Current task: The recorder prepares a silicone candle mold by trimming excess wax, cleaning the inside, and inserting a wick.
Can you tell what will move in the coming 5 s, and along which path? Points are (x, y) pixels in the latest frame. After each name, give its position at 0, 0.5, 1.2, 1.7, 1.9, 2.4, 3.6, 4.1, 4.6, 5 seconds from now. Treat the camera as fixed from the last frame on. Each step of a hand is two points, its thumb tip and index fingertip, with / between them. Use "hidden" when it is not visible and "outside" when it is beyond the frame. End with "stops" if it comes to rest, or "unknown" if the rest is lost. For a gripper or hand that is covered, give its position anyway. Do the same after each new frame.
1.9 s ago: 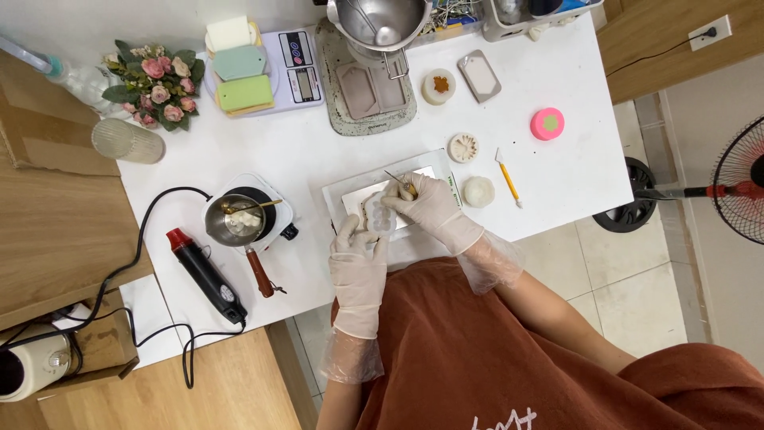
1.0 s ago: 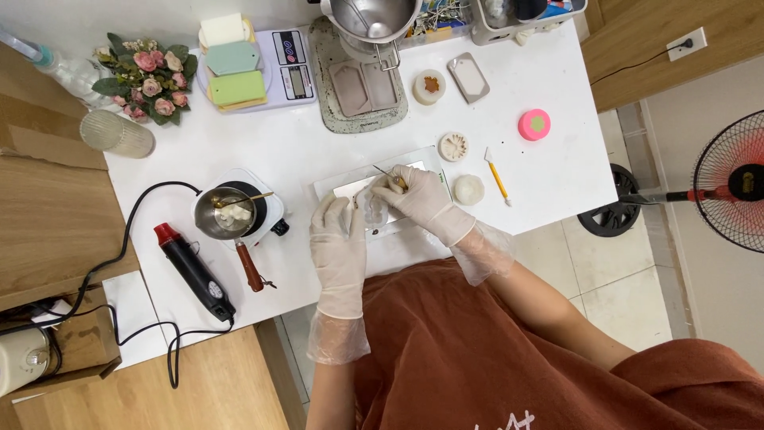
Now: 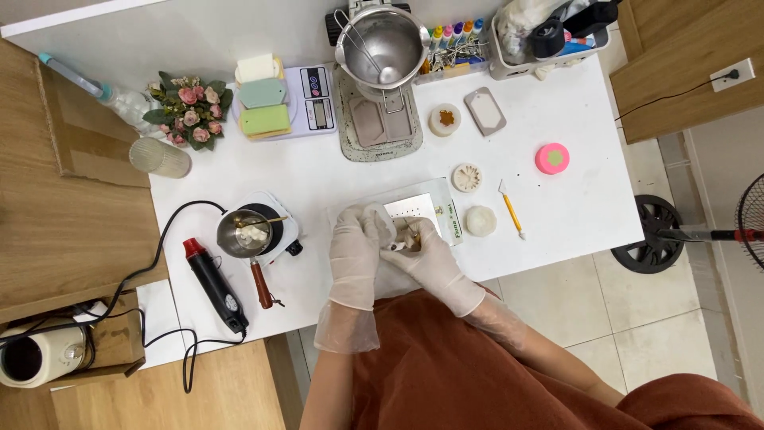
translucent white silicone mold: (378, 225) (373, 201) (424, 187) (432, 195) (430, 187) (415, 177) (423, 168) (427, 172) (430, 175) (435, 174)
wooden-handled awl: (412, 234) (438, 222) (498, 221) (504, 263) (510, 249) (469, 207) (483, 212) (464, 221) (461, 230) (463, 229)
candle wick with metal tab: (393, 245) (379, 214) (423, 216) (439, 224) (444, 212) (405, 172) (421, 164) (416, 164) (422, 170) (426, 171)
left hand: (371, 217)/(366, 216) (356, 187)/(345, 175) (382, 165)/(386, 150) (379, 185)/(379, 162) (385, 182)/(376, 159) (386, 179)/(378, 151) (433, 178)/(393, 137) (435, 186)/(393, 144) (442, 182)/(402, 142) (443, 184)/(408, 142)
right hand: (384, 251)/(400, 229) (389, 234)/(419, 220) (503, 228)/(508, 199) (485, 267)/(516, 238) (486, 255)/(510, 218) (442, 209)/(468, 180) (464, 204)/(483, 189) (451, 221)/(466, 193) (454, 233)/(468, 207) (455, 233)/(465, 207)

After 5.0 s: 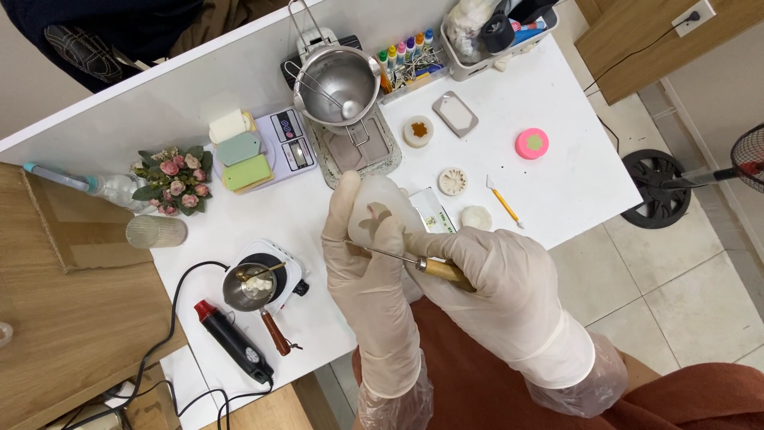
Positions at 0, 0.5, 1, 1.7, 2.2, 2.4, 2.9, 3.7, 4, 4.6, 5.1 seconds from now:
translucent white silicone mold: (382, 215) (372, 217) (363, 225) (398, 249) (422, 305) (418, 307) (428, 313) (426, 308) (425, 307) (422, 310) (420, 320)
wooden-handled awl: (421, 264) (418, 270) (375, 251) (510, 169) (504, 142) (459, 173) (458, 186) (450, 188) (445, 189) (450, 195) (485, 213)
candle wick with metal tab: (372, 214) (360, 220) (353, 237) (387, 302) (379, 354) (375, 358) (385, 363) (385, 355) (384, 356) (381, 355) (404, 363)
left hand: (390, 225)/(350, 186) (374, 227)/(331, 193) (364, 242)/(307, 213) (395, 242)/(395, 203) (417, 293)/(443, 251) (412, 294)/(432, 260) (418, 297)/(440, 266) (421, 290)/(436, 262) (421, 287)/(441, 263) (419, 290)/(439, 282) (420, 294)/(439, 287)
right hand: (415, 268)/(419, 242) (426, 281)/(417, 229) (412, 292)/(406, 252) (519, 217)/(509, 214) (502, 132)/(490, 161) (439, 188)/(440, 197) (442, 210)/(441, 217) (436, 211)/(436, 224) (435, 207)/(432, 225) (436, 217)/(435, 228) (460, 250)/(469, 248)

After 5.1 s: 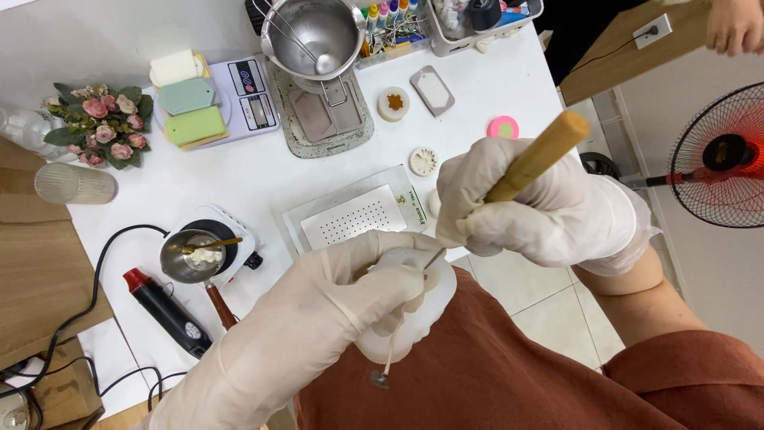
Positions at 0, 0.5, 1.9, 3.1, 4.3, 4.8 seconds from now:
translucent white silicone mold: (409, 305) (423, 319) (413, 319) (426, 329) (435, 353) (434, 359)
wooden-handled awl: (504, 189) (526, 203) (514, 197) (625, 301) (557, 236) (498, 221)
candle wick with metal tab: (389, 352) (395, 375) (391, 374) (398, 389) (406, 402) (409, 403)
left hand: (413, 276)/(430, 270) (426, 279)/(450, 279) (423, 276)/(441, 314) (433, 303)/(440, 280) (462, 319)/(466, 304) (456, 325)/(455, 316)
right hand: (472, 228)/(479, 228) (504, 242)/(506, 251) (482, 230)/(481, 228) (553, 346)/(552, 322) (519, 292)/(531, 302) (482, 264)/(482, 267)

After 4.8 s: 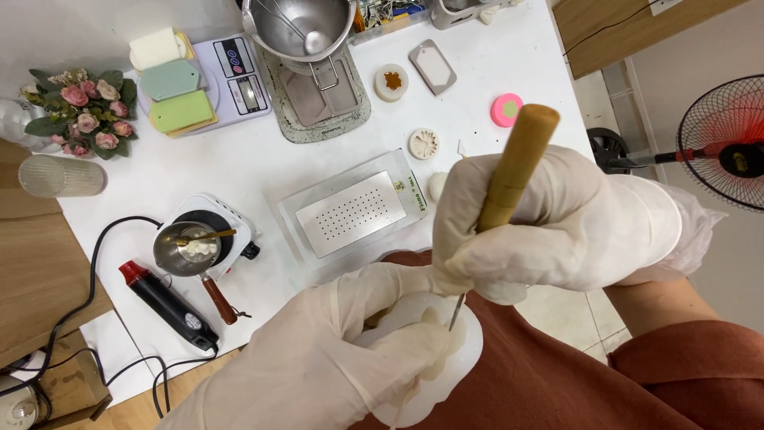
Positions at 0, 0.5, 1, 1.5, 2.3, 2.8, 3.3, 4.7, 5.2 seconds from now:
translucent white silicone mold: (430, 357) (422, 355) (408, 351) (409, 335) (408, 332) (399, 332) (392, 332) (372, 258) (381, 261)
wooden-handled awl: (495, 213) (465, 218) (452, 222) (441, 215) (451, 225) (471, 240) (493, 288) (657, 274) (652, 265)
candle wick with metal tab: (403, 404) (399, 400) (384, 402) (390, 385) (410, 343) (406, 330) (396, 349) (389, 222) (425, 221)
left hand: (452, 323)/(452, 309) (441, 324)/(429, 311) (438, 311)/(414, 309) (405, 299)/(418, 293) (417, 298)/(425, 331) (397, 286)/(412, 290) (399, 295)/(417, 271) (249, 233)/(416, 185) (262, 207)/(441, 146)
right hand: (478, 261)/(479, 263) (442, 268)/(443, 279) (436, 278)/(456, 290) (420, 258)/(421, 261) (422, 273)/(413, 267) (423, 278)/(436, 268) (421, 317)/(436, 300) (616, 280)/(583, 261) (664, 280)/(602, 256)

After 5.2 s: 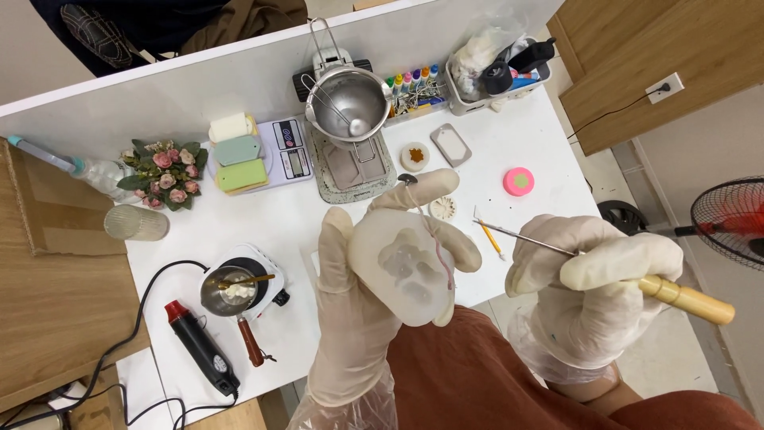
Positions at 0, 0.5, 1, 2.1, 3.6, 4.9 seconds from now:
translucent white silicone mold: (400, 266) (412, 268) (406, 255) (410, 250) (406, 251) (418, 262)
wooden-handled awl: (615, 274) (551, 258) (518, 251) (486, 234) (536, 320) (543, 342)
candle wick with metal tab: (434, 236) (449, 232) (436, 212) (406, 219) (416, 239) (428, 253)
left hand: (319, 216)/(447, 184) (332, 245)/(425, 196) (361, 234)/(420, 163) (367, 208)/(392, 151) (352, 202)/(389, 167) (379, 212)/(415, 182)
right hand: (623, 284)/(578, 270) (462, 283)/(518, 242) (445, 261)/(484, 237) (425, 262)/(464, 242) (524, 349)/(474, 325) (487, 325)/(485, 329)

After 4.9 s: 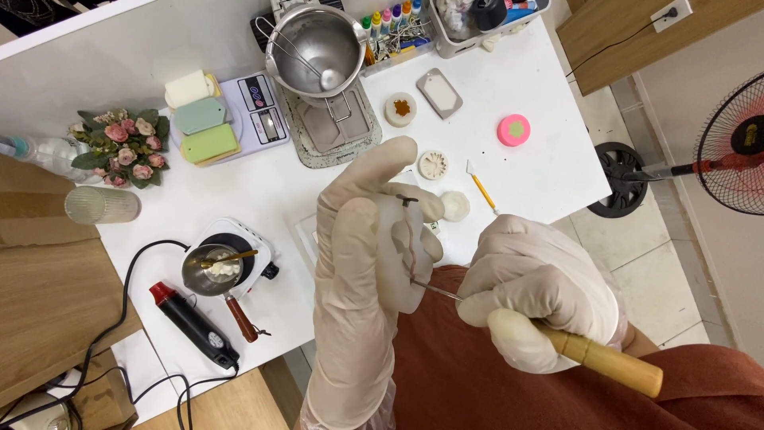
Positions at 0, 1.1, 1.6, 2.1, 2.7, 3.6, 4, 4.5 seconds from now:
translucent white silicone mold: (399, 253) (412, 259) (413, 258) (406, 258) (375, 241) (375, 248) (347, 197) (324, 209)
wooden-handled awl: (543, 334) (549, 351) (526, 291) (469, 237) (328, 173) (345, 168) (377, 145) (408, 220)
candle wick with metal tab: (411, 242) (425, 260) (426, 252) (426, 279) (382, 254) (385, 262) (361, 179) (339, 203)
left hand: (346, 201)/(394, 154) (367, 208)/(418, 175) (376, 203)/(420, 177) (366, 198)/(415, 173) (298, 165)/(354, 135) (316, 174)/(375, 158) (370, 250)/(331, 130) (249, 238)/(345, 151)
right hand: (480, 318)/(479, 317) (490, 338)/(490, 339) (476, 277)/(496, 302) (416, 250)/(448, 275) (336, 156)/(367, 155) (318, 169)/(362, 172) (380, 112)/(372, 134) (422, 252)/(428, 219)

